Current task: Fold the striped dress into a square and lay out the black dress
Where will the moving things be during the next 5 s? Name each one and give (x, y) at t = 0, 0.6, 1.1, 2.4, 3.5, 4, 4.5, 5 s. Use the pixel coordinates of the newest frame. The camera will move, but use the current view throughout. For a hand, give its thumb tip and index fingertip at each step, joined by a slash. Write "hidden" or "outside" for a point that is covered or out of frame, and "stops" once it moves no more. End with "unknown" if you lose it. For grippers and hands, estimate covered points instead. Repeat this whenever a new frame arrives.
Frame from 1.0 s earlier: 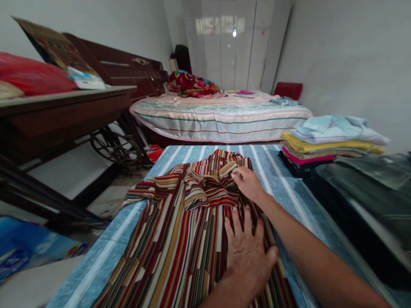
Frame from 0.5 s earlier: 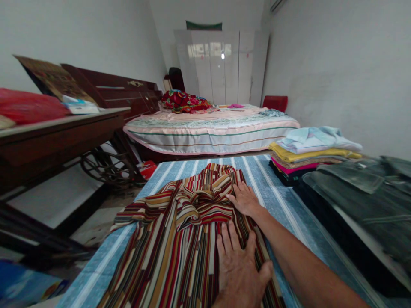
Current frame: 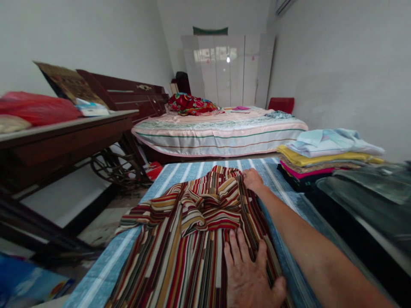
striped dress: (199, 245) (201, 245) (200, 245) (201, 251) (199, 280) outside outside outside
right hand: (243, 176)/(243, 175) (242, 177)/(244, 174) (244, 175)/(246, 172) (237, 193)/(242, 183) (245, 223)/(250, 204) (247, 259)/(253, 224) (258, 304)/(261, 249) outside/(274, 294)

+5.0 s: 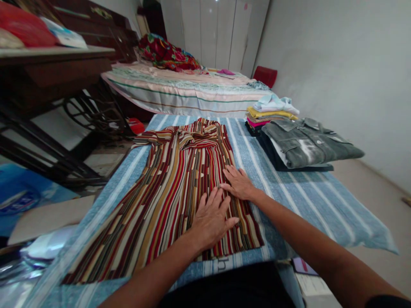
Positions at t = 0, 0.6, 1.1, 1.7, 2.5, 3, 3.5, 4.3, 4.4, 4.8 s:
striped dress: (184, 185) (185, 186) (185, 185) (183, 188) (183, 189) (181, 186) (182, 175) (185, 164) stops
left hand: (236, 216)/(228, 197) (233, 237)/(227, 213) (223, 255)/(222, 225) (218, 266)/(215, 236) (205, 259)/(209, 249) unknown
right hand: (220, 182)/(223, 169) (223, 200)/(225, 182) (222, 227)/(221, 200) (217, 261)/(213, 221) (215, 261)/(211, 225) (213, 239)/(210, 213) (205, 159)/(208, 153) (203, 154)/(204, 148) stops

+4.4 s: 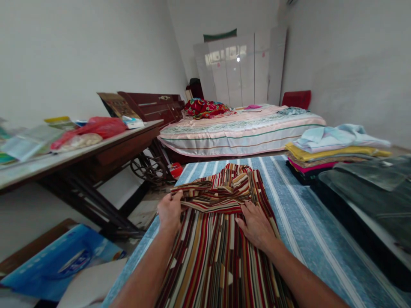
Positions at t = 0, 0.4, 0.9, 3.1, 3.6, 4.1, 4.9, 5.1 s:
striped dress: (215, 240) (214, 240) (215, 241) (213, 248) (213, 245) (212, 244) (213, 239) (213, 237)
left hand: (182, 192)/(180, 195) (177, 218)/(174, 213) (172, 210)/(172, 207) unknown
right hand: (239, 219)/(241, 207) (239, 218)/(241, 205) (248, 213)/(241, 210) (248, 213)/(243, 213) (247, 215)/(242, 208) (248, 213)/(241, 212) stops

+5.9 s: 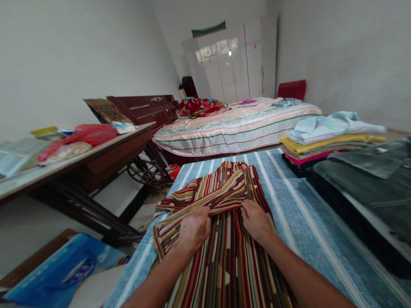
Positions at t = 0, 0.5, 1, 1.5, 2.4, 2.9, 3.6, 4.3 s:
striped dress: (212, 240) (213, 239) (213, 233) (216, 231) (215, 232) (213, 234) (212, 251) (210, 259)
left hand: (205, 218)/(209, 216) (213, 231)/(214, 234) (231, 180)/(228, 181) (232, 178)/(232, 177) (231, 179)/(232, 177) (227, 186)/(227, 184) (208, 241)/(205, 223) (175, 260)/(183, 257)
right hand: (245, 208)/(241, 213) (244, 215)/(236, 210) (246, 215)/(240, 216) (246, 219)/(239, 214) (239, 223)/(236, 227) (237, 217)/(237, 222) (241, 221)/(238, 223) (239, 220)/(240, 224)

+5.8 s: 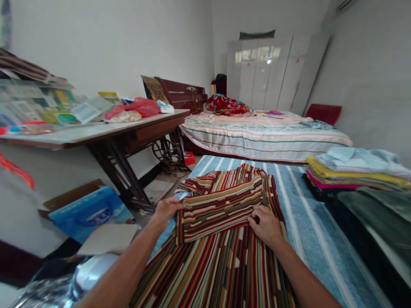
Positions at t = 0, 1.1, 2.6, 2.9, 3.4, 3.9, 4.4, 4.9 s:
striped dress: (220, 238) (215, 228) (222, 227) (223, 227) (223, 234) (223, 245) (225, 244) (226, 241)
right hand: (251, 217)/(253, 220) (243, 178)/(245, 179) (260, 187)/(253, 198) (256, 201)/(256, 197) (274, 222)/(275, 216) (274, 282)/(264, 278) (264, 268)/(262, 279) (260, 271)/(258, 281)

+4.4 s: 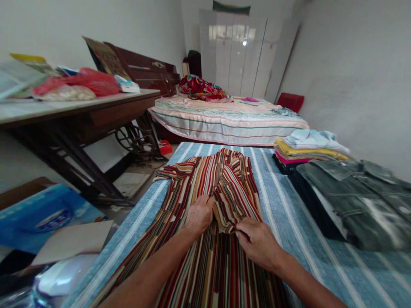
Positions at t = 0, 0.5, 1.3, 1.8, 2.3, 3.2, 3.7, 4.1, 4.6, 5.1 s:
striped dress: (207, 220) (209, 217) (209, 214) (209, 211) (206, 203) (208, 196) stops
left hand: (209, 206)/(214, 204) (208, 211)/(217, 201) (203, 210)/(208, 210) (233, 230)/(227, 209) (238, 185)/(234, 177) (245, 171)/(237, 165) stops
right hand: (241, 230)/(240, 238) (238, 232)/(237, 240) (257, 218)/(252, 220) (256, 228)/(251, 226) (231, 246)/(229, 217) (230, 229)/(226, 216) stops

